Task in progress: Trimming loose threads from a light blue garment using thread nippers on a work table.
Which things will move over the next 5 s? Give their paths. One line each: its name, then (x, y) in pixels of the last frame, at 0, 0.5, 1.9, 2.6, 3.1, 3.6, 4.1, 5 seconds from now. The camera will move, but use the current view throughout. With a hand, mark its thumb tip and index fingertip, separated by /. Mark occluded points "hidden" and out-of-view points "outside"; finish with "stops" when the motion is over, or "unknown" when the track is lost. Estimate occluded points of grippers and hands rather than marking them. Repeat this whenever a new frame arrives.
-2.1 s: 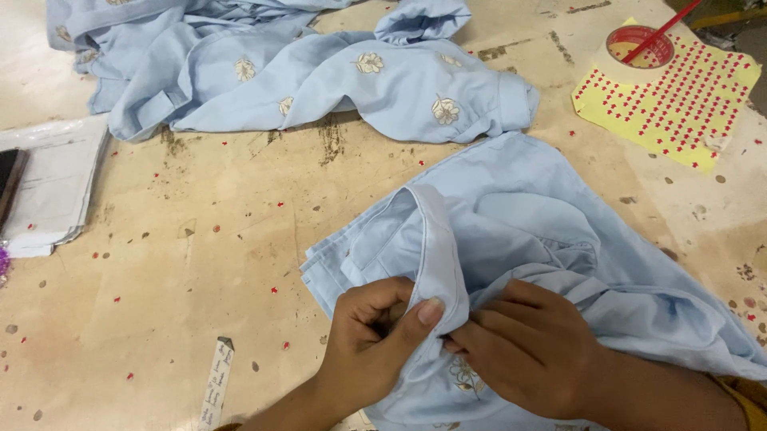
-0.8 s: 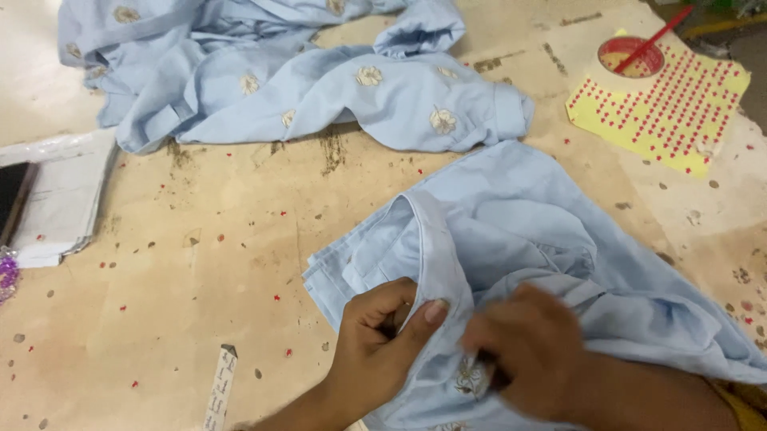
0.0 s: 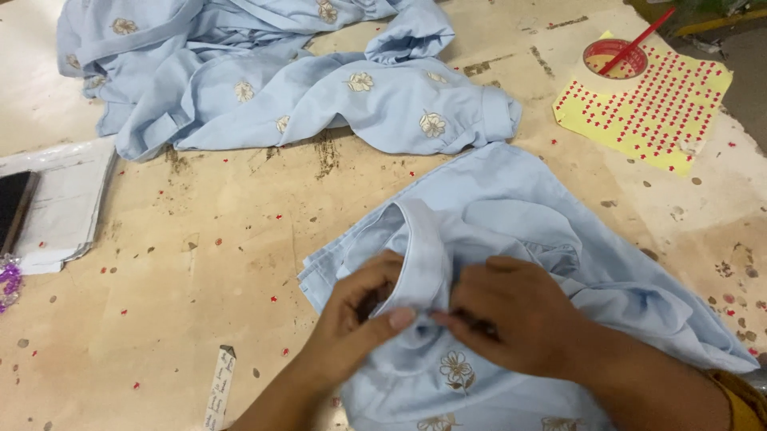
light blue embroidered garment: (491, 275) (504, 284) (487, 283) (486, 285) (479, 272) (464, 297) (480, 315) (521, 348)
black thread nippers: (479, 326) (434, 391) (489, 313) (483, 312) (489, 315) (510, 288) (608, 343) outside
left hand: (411, 312)/(424, 292) (402, 303)/(378, 276) (414, 309)/(376, 268) (408, 296)/(376, 248) (413, 301)/(377, 242) (418, 314)/(380, 230) (419, 358)/(408, 277) outside/(395, 379)
right hand: (436, 318)/(470, 323) (423, 344)/(436, 355) (445, 306)/(458, 299) (448, 311)/(447, 302) (454, 312)/(457, 306) (469, 278)/(472, 276) (556, 352)/(536, 312) outside

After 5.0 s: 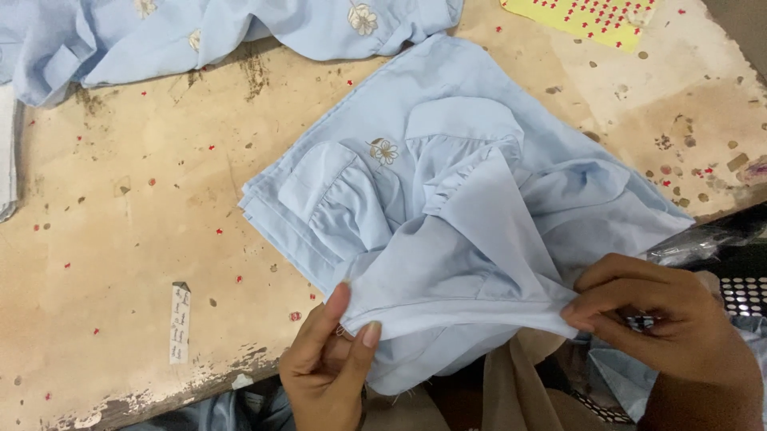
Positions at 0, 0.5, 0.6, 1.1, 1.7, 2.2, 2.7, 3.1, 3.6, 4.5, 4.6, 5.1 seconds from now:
light blue embroidered garment: (461, 239) (463, 235) (462, 235) (460, 234) (453, 225) (437, 230) (394, 173) (384, 172) (387, 175) (384, 176) (380, 175) (375, 166)
black thread nippers: (635, 320) (621, 315) (619, 316) (604, 320) (504, 357) (441, 317) hidden hidden hidden (366, 231) (363, 227) (364, 223)
left hand: (377, 332)/(341, 285) (369, 320)/(332, 275) (362, 319)/(326, 275) (328, 289)/(292, 238) (401, 317)/(377, 266) (333, 214)/(341, 217) (311, 179)/(323, 188) (313, 179)/(323, 188) (321, 186)/(333, 187) (325, 182)/(300, 209) (321, 181)/(296, 208) (307, 181)/(303, 196)
right hand: (583, 321)/(569, 314) (558, 321)/(551, 303) (556, 323)/(553, 303) (544, 325)/(543, 288) (442, 358)/(452, 346) (390, 321)/(353, 292) (337, 244)/(358, 250) (361, 241)/(350, 243) (360, 246)/(369, 246) (363, 239)/(369, 245) (357, 233)/(367, 241) (370, 221)/(366, 221)

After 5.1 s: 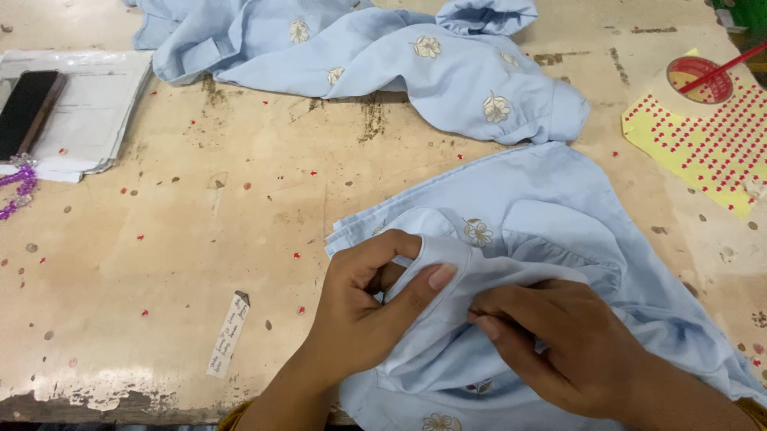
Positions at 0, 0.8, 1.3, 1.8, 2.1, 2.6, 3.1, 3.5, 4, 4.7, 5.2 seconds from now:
light blue embroidered garment: (513, 278) (521, 279) (523, 280) (506, 286) (523, 281) (530, 278) (529, 278) stops
black thread nippers: (471, 319) (476, 315) (478, 317) (484, 314) (489, 312) (496, 310) (495, 311) (499, 307) (498, 308) (497, 313) (540, 309)
left hand: (446, 271)/(434, 282) (452, 278)/(438, 288) (456, 281)/(439, 288) (451, 279)/(437, 287) (453, 275)/(462, 274) (461, 287)/(469, 281) (461, 290)/(469, 284) (461, 286)/(462, 291) (462, 283)/(457, 290) (462, 286)/(465, 287) (464, 284)/(463, 284)
right hand: (485, 325)/(476, 320) (473, 323)/(485, 325) (469, 323)/(495, 339) (550, 280)/(529, 314) (516, 329)/(496, 326) (498, 317)/(507, 320) (494, 316)/(513, 327) (497, 315)/(513, 329) (493, 312)/(510, 323) (491, 315)/(508, 323) (510, 298)/(522, 337)

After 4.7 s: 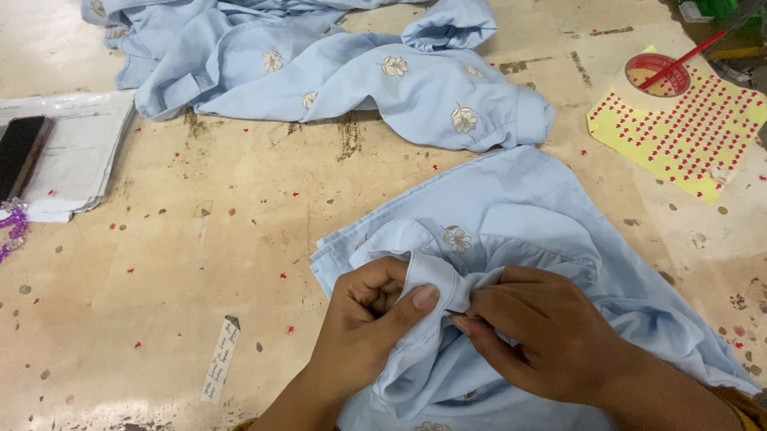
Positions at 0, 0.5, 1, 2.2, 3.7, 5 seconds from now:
light blue embroidered garment: (494, 278) (490, 275) (490, 281) (497, 319) (524, 347) (496, 336)
black thread nippers: (465, 316) (504, 309) (514, 346) hidden (536, 277) (560, 345)
left hand: (430, 293)/(434, 294) (431, 291)/(433, 291) (434, 294)/(434, 295) (423, 337)/(430, 316) (465, 316)/(436, 353) (450, 301)/(429, 346)
right hand: (460, 318)/(477, 325) (474, 301)/(491, 338) (457, 323)/(460, 317) (479, 414)/(506, 403) (491, 279)/(504, 297) (508, 345)/(482, 326)

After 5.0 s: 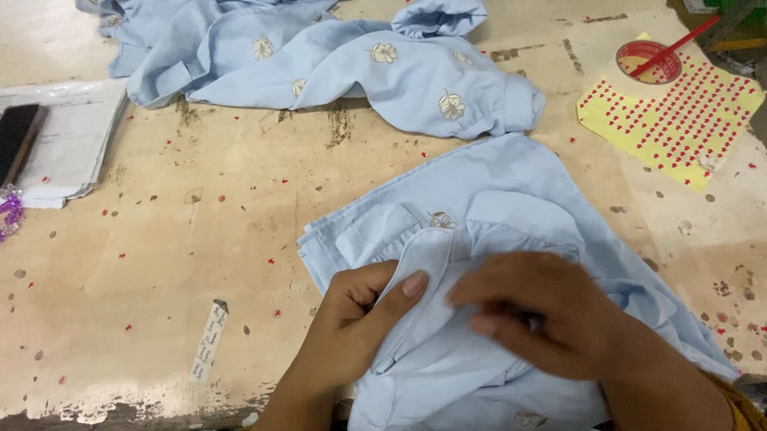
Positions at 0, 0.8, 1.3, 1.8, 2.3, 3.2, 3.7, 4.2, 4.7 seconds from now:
light blue embroidered garment: (467, 311) (479, 282) (476, 282) (477, 283) (477, 283) (477, 280) (477, 280) (465, 289) (478, 281)
black thread nippers: (527, 318) (413, 355) (412, 351) (413, 351) (413, 344) (427, 336) (424, 338) (508, 333) (437, 327)
left hand: (424, 278)/(403, 321) (423, 270)/(397, 312) (422, 270)/(398, 313) (425, 270)/(403, 314) (426, 271)/(415, 310) (424, 274)/(419, 309) (427, 276)/(417, 312) (419, 277)/(419, 309) (425, 282)/(418, 317)
right hand: (477, 319)/(453, 301) (419, 361)/(413, 353) (421, 357)/(418, 353) (421, 357)/(420, 353) (421, 348)/(426, 352) (432, 344)/(434, 344) (430, 349)/(429, 345) (499, 289)/(485, 312) (441, 331)/(433, 329)

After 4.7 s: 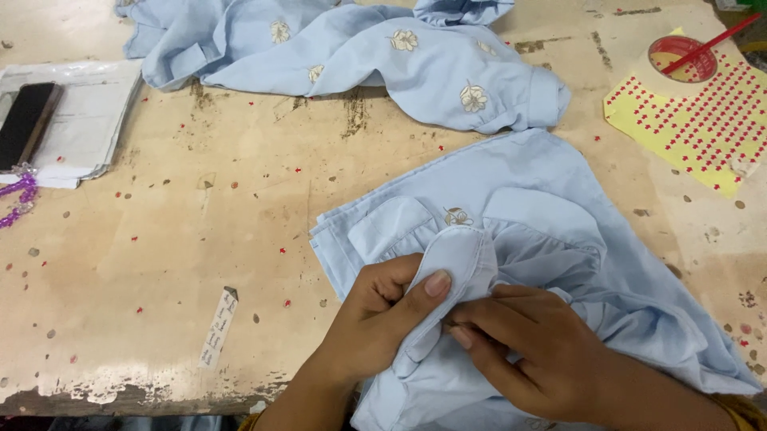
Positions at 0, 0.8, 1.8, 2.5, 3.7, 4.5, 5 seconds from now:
black thread nippers: (455, 324) (453, 324) (550, 334) (592, 292) (467, 320) (478, 314) (485, 310)
left hand: (446, 278)/(437, 314) (448, 280)/(436, 319) (449, 285)/(434, 318) (448, 289)/(430, 321) (451, 290)/(433, 328) (449, 287)/(414, 326) (446, 292)/(407, 330)
right hand: (460, 329)/(452, 327) (459, 329)/(453, 332) (594, 285)/(538, 310) (548, 281)/(562, 271) (472, 329)/(467, 324) (537, 302)/(517, 305) (485, 318)/(480, 316)

